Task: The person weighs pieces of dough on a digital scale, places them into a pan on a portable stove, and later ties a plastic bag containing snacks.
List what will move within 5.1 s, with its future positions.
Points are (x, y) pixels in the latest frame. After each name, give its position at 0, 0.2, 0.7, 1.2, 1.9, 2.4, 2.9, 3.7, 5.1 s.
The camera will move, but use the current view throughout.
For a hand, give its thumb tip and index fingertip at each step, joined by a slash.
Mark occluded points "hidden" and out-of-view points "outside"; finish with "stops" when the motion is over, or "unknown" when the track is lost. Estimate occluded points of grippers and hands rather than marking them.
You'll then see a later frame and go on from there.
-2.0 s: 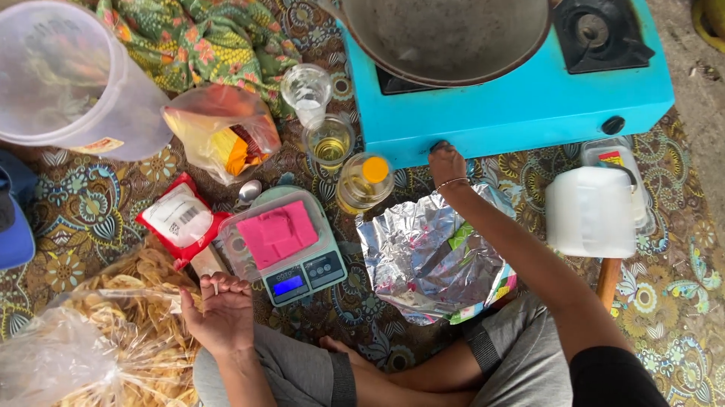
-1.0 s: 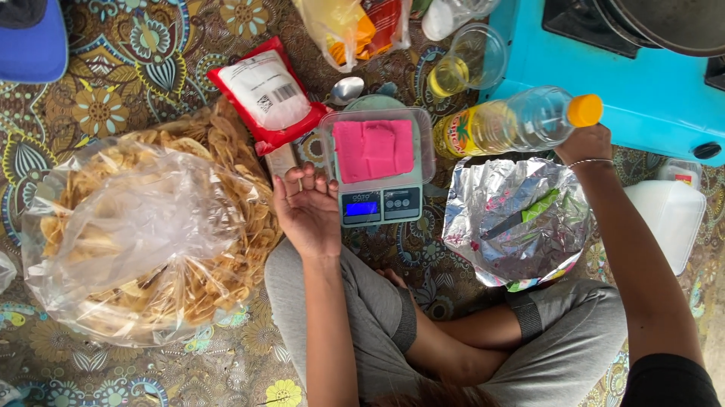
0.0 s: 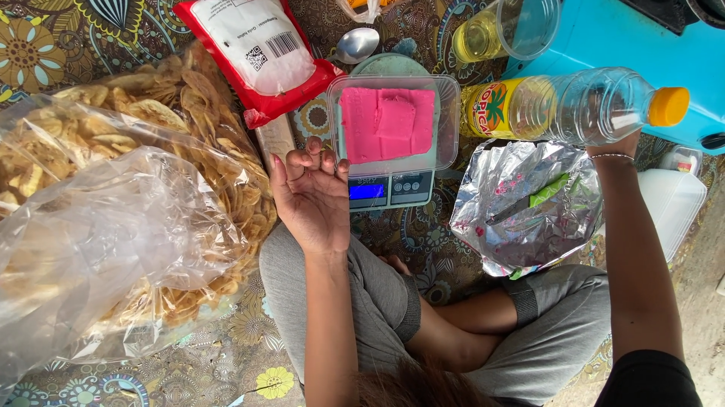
left hand: (272, 162)/(308, 168) (272, 160)/(308, 169) (271, 161)/(306, 167) (243, 178)/(274, 110) (235, 119)/(276, 43) outside outside outside unknown
right hand: (572, 125)/(596, 110) (571, 127)/(599, 108) (566, 126)/(605, 99) (554, 158)/(602, 125) outside outside outside outside outside

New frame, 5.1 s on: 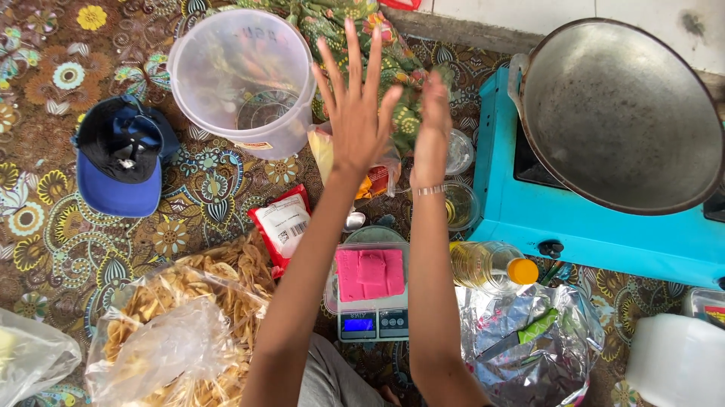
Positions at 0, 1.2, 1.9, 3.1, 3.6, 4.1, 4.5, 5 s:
green floral cloth: (368, 62) hidden hidden (391, 121) stops
opened foil wrapper: (527, 341) (527, 341) (510, 340) outside outside stops
green-handled knife: (521, 335) (521, 335) (523, 325) outside outside stops
left hand: (399, 91)/(375, 36) outside outside outside (420, 385)/(440, 385) (448, 376)/(452, 371) (417, 402)/(430, 403) (314, 406)/(336, 385)
right hand: (438, 88)/(437, 69) outside (568, 389)/(611, 390) outside outside (624, 374)/(627, 378) outside (542, 356)/(556, 357)

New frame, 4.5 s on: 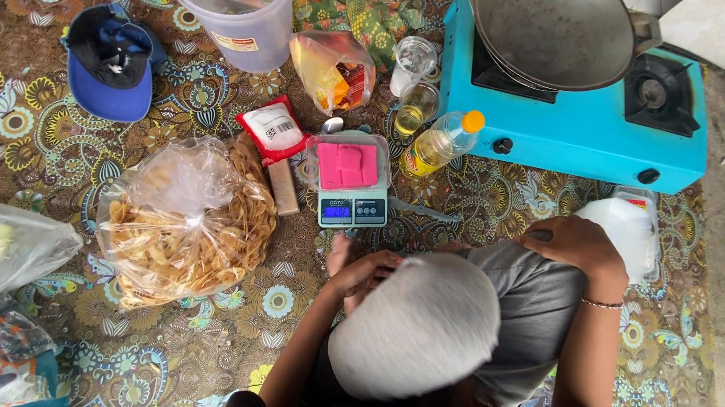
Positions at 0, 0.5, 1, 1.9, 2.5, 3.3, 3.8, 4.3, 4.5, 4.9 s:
clear rectangular plastic container: (346, 164) (346, 164) (346, 164) (349, 169) (429, 217) (536, 229) stops
pink dough block pieces: (347, 165) (347, 165) (347, 165) (350, 171) (431, 220) (533, 229) stops
left hand: (392, 256)/(402, 261) (306, 231)/(323, 226) (313, 186)/(299, 173) (322, 191)/(299, 185) (315, 178)/(294, 178) (321, 181)/(296, 180) (322, 171)/(298, 169) (322, 191)/(298, 181) (325, 192)/(306, 178) (323, 192)/(306, 180)
right hand: (520, 239)/(523, 243) (490, 208)/(502, 215) (470, 193)/(467, 180) (386, 190)/(382, 182) (491, 221)/(477, 217) (536, 267)/(530, 262) (550, 243)/(587, 257) (455, 227)/(448, 206) (395, 235)/(390, 221) (363, 207)/(394, 185)

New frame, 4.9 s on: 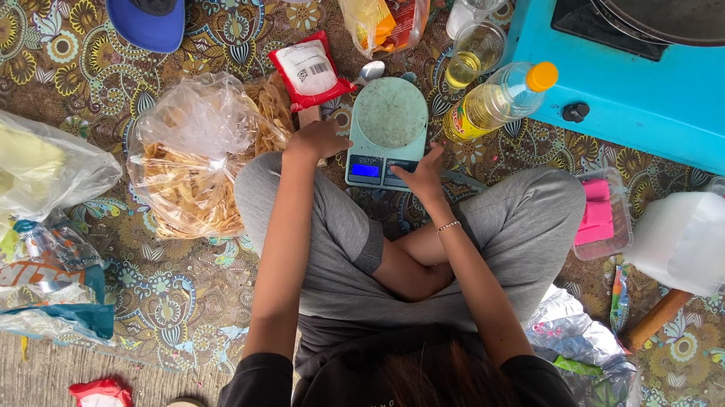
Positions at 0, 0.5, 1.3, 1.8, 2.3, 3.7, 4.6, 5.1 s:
metal ladle with wooden handle: (659, 315) (659, 315) (659, 315) (659, 315) (659, 315) (659, 315) (659, 315) (684, 324)
left hand: (352, 143)/(336, 127) (354, 143)/(338, 129) (355, 146)/(335, 127) (355, 145)/(336, 129) (350, 145)/(332, 129) (312, 75)/(316, 67) (350, 75)/(343, 59) (530, 208)/(533, 206)
right hand: (395, 163)/(433, 142) (391, 163)/(429, 141) (395, 162)/(427, 145) (394, 167)/(427, 144) (385, 184)/(427, 145) (401, 162)/(416, 151) (439, 178)/(449, 165) (658, 329)/(697, 344)

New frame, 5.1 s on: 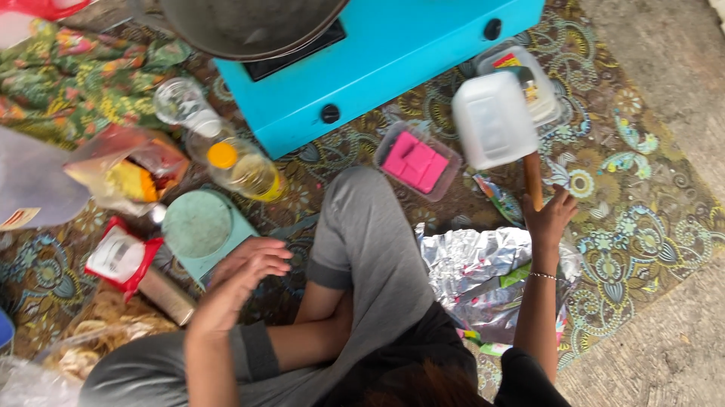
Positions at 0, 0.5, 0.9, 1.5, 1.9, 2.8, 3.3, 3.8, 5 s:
clear rectangular plastic container: (418, 162) (418, 160) (419, 163) (407, 163) (407, 163) (407, 163) (412, 161) (421, 162) (378, 167)
pink dough block pieces: (415, 162) (417, 161) (417, 163) (401, 166) (401, 166) (401, 166) (408, 163) (418, 161) (372, 168)
metal ladle with wooden handle: (532, 179) (552, 171) (674, 164) (508, 192) (488, 186) (493, 191) (516, 190) (592, 212) (543, 189)
left hand: (259, 259)/(282, 242) (425, 174)/(401, 186) (412, 181)/(402, 182) (350, 216)/(354, 208) (238, 262)/(245, 271) (232, 268)/(242, 281) (393, 192)/(396, 188) (386, 161)/(369, 155) (325, 201)/(325, 189)
right hand: (522, 198)/(550, 186) (538, 194)/(553, 188) (628, 229)/(631, 208) (534, 254)/(534, 215) (510, 248)/(509, 207) (516, 251)/(518, 215) (558, 248)/(551, 198) (574, 256)/(571, 253) (400, 158)/(409, 148)

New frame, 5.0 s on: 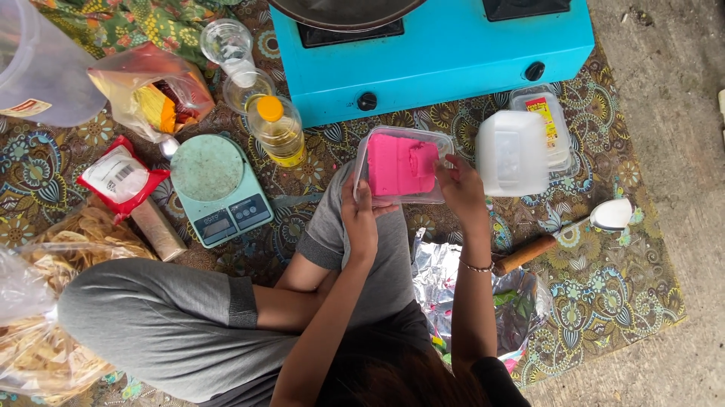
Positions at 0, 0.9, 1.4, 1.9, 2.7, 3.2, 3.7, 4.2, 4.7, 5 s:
clear rectangular plastic container: (404, 166) (385, 120) (390, 91) (376, 69) (398, 209) (394, 202) (376, 178) (407, 106) outside outside
pink dough block pieces: (402, 165) (380, 126) (387, 96) (437, 33) outside outside outside stops
left hand: (360, 181)/(357, 171) (328, 140)/(322, 129) (328, 108)/(320, 100) (318, 82)/(306, 75) (345, 189)/(352, 193) (341, 182)/(348, 188) (316, 174)/(307, 160) (303, 154)/(305, 142) (279, 200)/(299, 185) (279, 202)/(300, 188)
right hand: (436, 164)/(443, 157) (404, 116)/(406, 133) (411, 89)/(417, 93) (477, 8)/(458, 22) outside outside outside (442, 101)/(430, 95) outside outside

